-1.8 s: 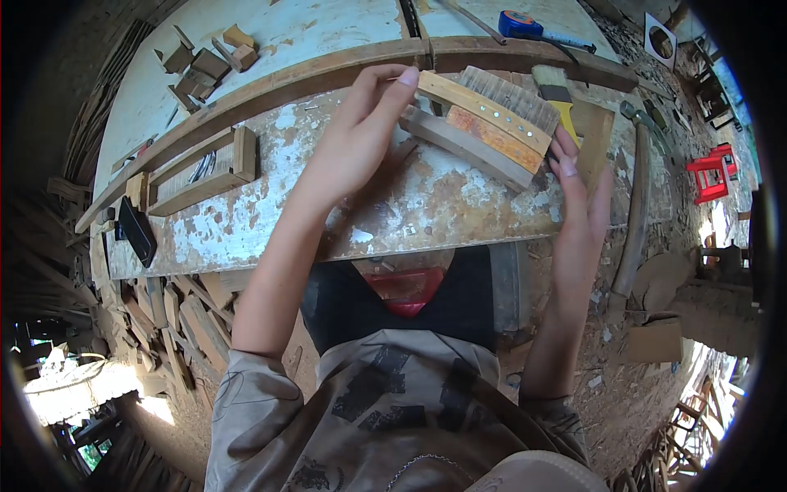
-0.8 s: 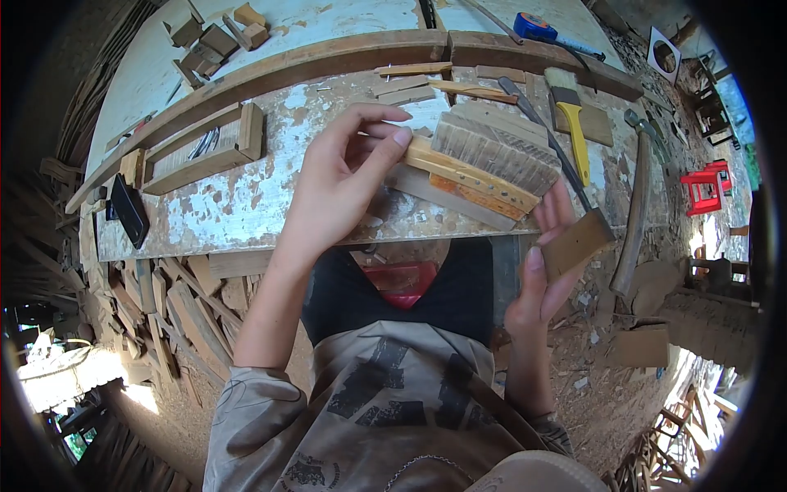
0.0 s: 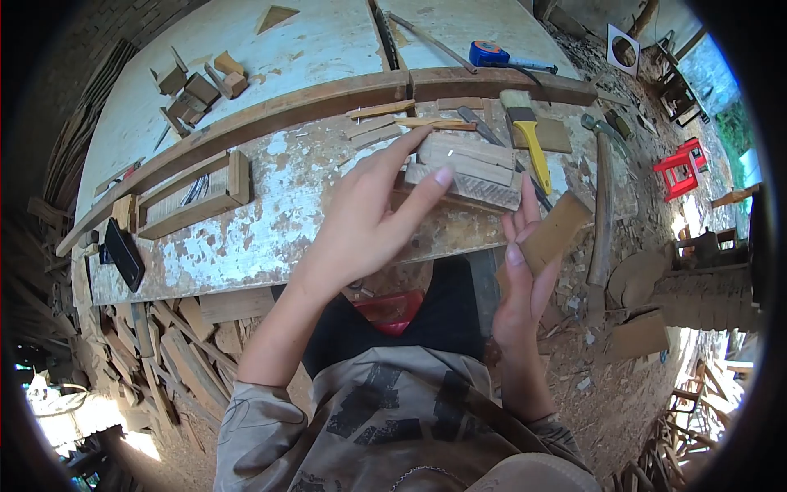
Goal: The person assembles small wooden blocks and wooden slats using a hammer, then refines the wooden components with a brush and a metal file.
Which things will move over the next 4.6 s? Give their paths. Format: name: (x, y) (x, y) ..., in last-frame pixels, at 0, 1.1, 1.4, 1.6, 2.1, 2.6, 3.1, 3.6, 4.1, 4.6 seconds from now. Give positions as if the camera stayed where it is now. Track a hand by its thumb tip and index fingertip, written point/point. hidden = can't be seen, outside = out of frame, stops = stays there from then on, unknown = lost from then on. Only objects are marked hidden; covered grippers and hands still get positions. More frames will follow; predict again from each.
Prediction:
nailed wooden block assembly: (467, 178) (448, 174) (440, 176) (435, 177) (437, 173) (428, 180) (427, 183) (436, 186) stops
flat tan wooden slat: (553, 232) (546, 170) (548, 162) (537, 154) (542, 166) (465, 163) (454, 162) stops
left hand: (444, 181)/(423, 139) (405, 135)/(427, 128) (375, 121)/(422, 126) (367, 120)/(420, 118) (369, 122)/(421, 126) (369, 126)/(421, 129) (400, 150)/(422, 129) (415, 170)/(422, 128) (403, 154)/(423, 128) (399, 146)/(425, 126)
right hand: (516, 241)/(546, 190) (573, 172)/(549, 156) (562, 175)/(549, 148) (535, 192)/(547, 153) (568, 178)/(543, 157) (476, 189)/(487, 150) (478, 191)/(488, 150) (496, 193)/(506, 156) (507, 193)/(510, 176) (503, 202)/(506, 178)

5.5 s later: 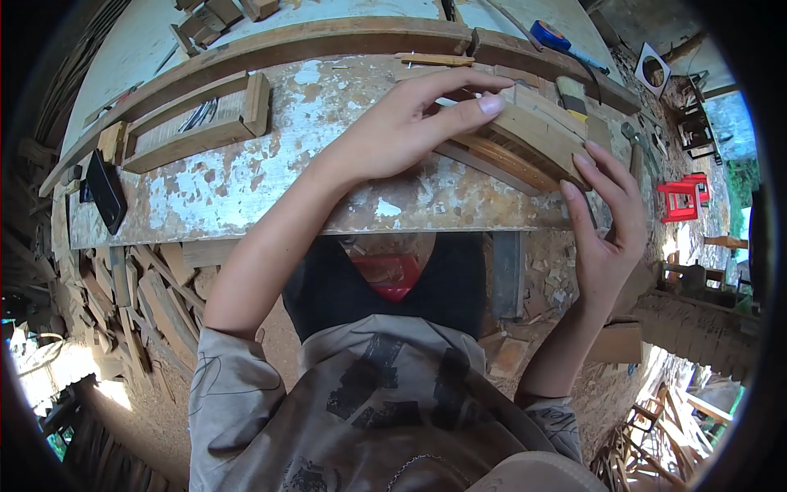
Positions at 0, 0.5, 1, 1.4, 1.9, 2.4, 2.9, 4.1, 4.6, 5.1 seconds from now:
nailed wooden block assembly: (509, 153) (512, 153) (513, 153) (517, 155) (514, 154) (513, 152) (509, 147) (531, 106) (471, 120) (520, 146)
flat tan wooden slat: (539, 139) (538, 142) (534, 137) (548, 142) (545, 144) (542, 142) (540, 137) (560, 137) (536, 113) (545, 131)
left hand: (492, 105)/(507, 89) (491, 103)/(506, 83) (494, 153)/(501, 75) (511, 128)/(502, 72) (515, 125)/(499, 72) (514, 137)/(501, 74) (510, 129)/(493, 70) (491, 138)/(485, 74) (493, 139)/(499, 77) (502, 141)/(510, 82)
right hand: (569, 188)/(581, 159) (568, 190)/(580, 162) (568, 189)/(580, 167) (574, 196)/(592, 180) (574, 193)/(591, 178) (571, 194)/(589, 176) (572, 190)/(590, 172) (543, 150)/(560, 122) (514, 143)/(544, 99) (592, 174)/(611, 139)

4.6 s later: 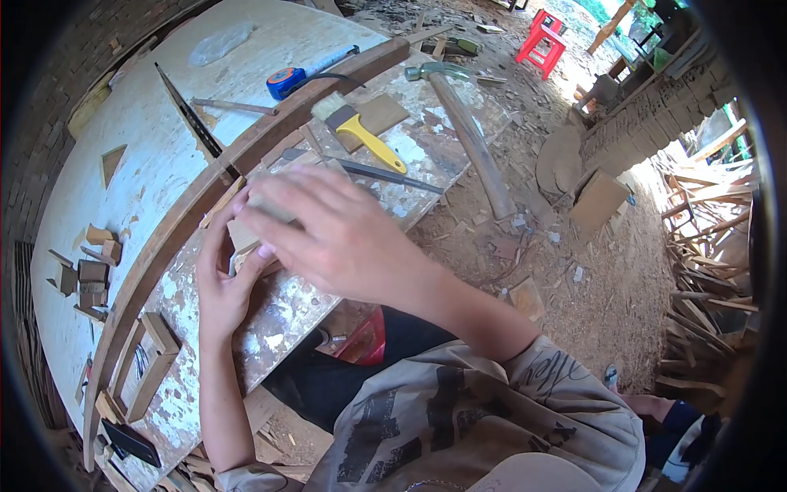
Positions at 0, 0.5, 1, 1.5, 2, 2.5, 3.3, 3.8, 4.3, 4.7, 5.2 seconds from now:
nailed wooden block assembly: (252, 246) (294, 227) (292, 223) (290, 234) (289, 237) (288, 230) stops
flat tan wooden slat: (258, 218) (281, 213) (271, 202) (281, 216) (273, 221) (277, 220) stops
thin yellowish wooden stick: (224, 202) (224, 202) (224, 202) (224, 202) (224, 202) (224, 202) (224, 202) (224, 202) (240, 188) stops
left hand: (270, 247)/(242, 196) (273, 246)/(246, 194) (272, 247)/(249, 195) (273, 254)/(246, 192) (271, 259)/(246, 195) (180, 252)/(176, 235) (211, 229)/(205, 233) (212, 225)/(204, 229) (213, 219)/(205, 222) (222, 212)/(211, 212) (227, 208)/(212, 199)
right hand: (269, 250)/(249, 207) (338, 203)/(329, 154) (334, 192)/(323, 162) (337, 203)/(320, 180) (336, 207)/(323, 186) (346, 202)/(323, 185) stops

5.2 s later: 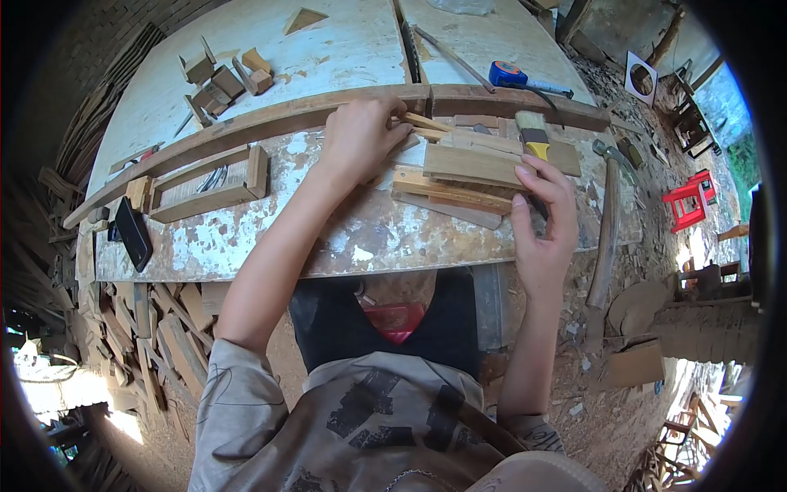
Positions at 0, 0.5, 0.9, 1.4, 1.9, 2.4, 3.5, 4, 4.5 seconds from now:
thin yellowish wooden stick: (424, 122) (430, 124) (426, 108) (421, 96) (423, 96) (427, 95) (514, 114) (535, 142) (608, 101)
left hand: (409, 128)/(400, 111) (409, 127)/(404, 113) (398, 113)/(398, 98) (393, 105)/(390, 93) (395, 105)/(392, 93) (394, 107)/(395, 93) (467, 86)/(478, 79) (500, 91)/(508, 92) (423, 71)/(431, 64)
right hand: (518, 198)/(520, 173) (518, 198)/(520, 173) (520, 191)/(521, 163) (521, 193)/(524, 163) (511, 190)/(528, 162) (518, 193)/(539, 160) (562, 151)/(580, 101) (542, 185)/(555, 173) (615, 115)/(596, 124)

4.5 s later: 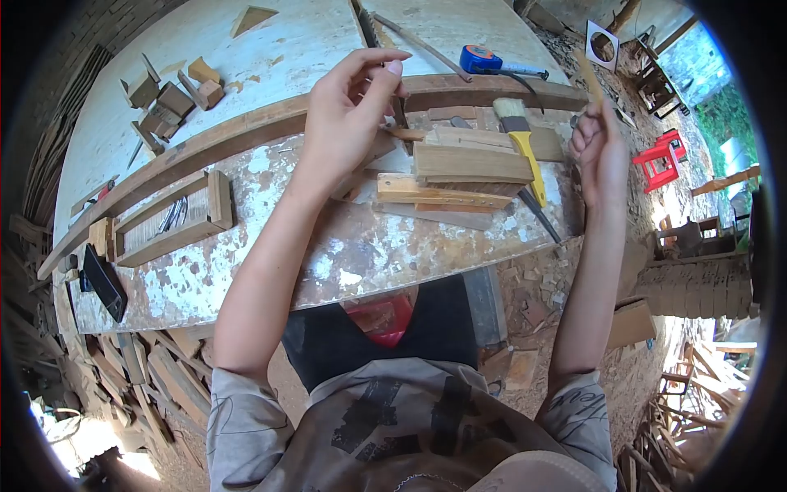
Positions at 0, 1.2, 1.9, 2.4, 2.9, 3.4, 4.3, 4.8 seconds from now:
thin yellowish wooden stick: (593, 86) (587, 79) (551, 102) (570, 90) (599, 114) (580, 271) (543, 276) (597, 264)
left hand: (400, 68)/(406, 58) (405, 83)/(413, 74) (407, 88)/(417, 81) (406, 86)/(414, 80) (529, 101)/(519, 87) (585, 292)/(578, 269) (516, 294)/(517, 281) (509, 287)/(509, 275)
right hand: (603, 102)/(583, 111) (586, 102)/(567, 108) (565, 107)/(550, 122) (581, 102)/(565, 116) (618, 166)/(587, 208) (536, 317)/(525, 295) (555, 297)/(560, 299) (581, 292)/(578, 297)

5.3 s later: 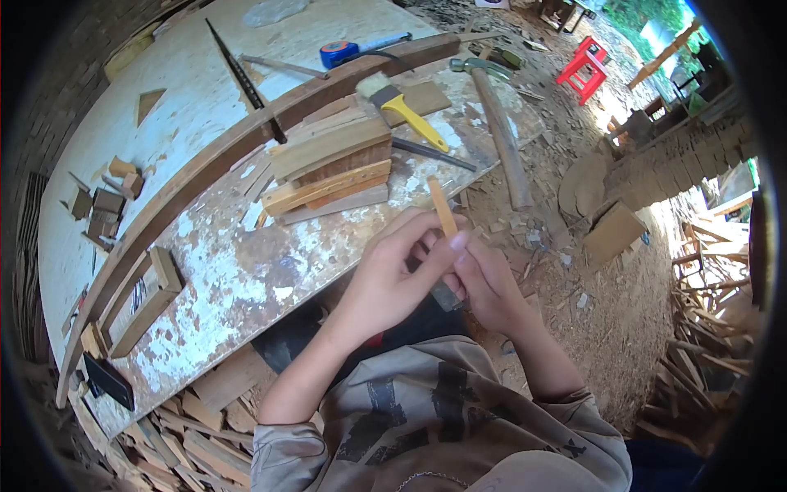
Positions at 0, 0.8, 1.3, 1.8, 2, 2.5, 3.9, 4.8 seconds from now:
thin yellowish wooden stick: (444, 213) (402, 237) (395, 253) (390, 244) (395, 238) (392, 237) (395, 232) (393, 239)
dark metal file: (408, 146) (407, 147) (407, 149) (446, 131) (443, 188) (461, 230) (465, 225) (459, 251)
left hand: (453, 241)/(456, 227) (406, 250)/(404, 252) (394, 269)/(381, 256) (388, 260)/(381, 242) (389, 259)/(384, 236) (389, 252)/(378, 237) (364, 265)/(382, 225) (368, 262)/(383, 229)
right hand: (453, 248)/(437, 254) (426, 165)/(435, 145) (422, 156)/(430, 146) (479, 181)/(468, 171) (476, 225)/(466, 211) (488, 257)/(481, 232) (493, 253)/(482, 225) (495, 284)/(494, 250)

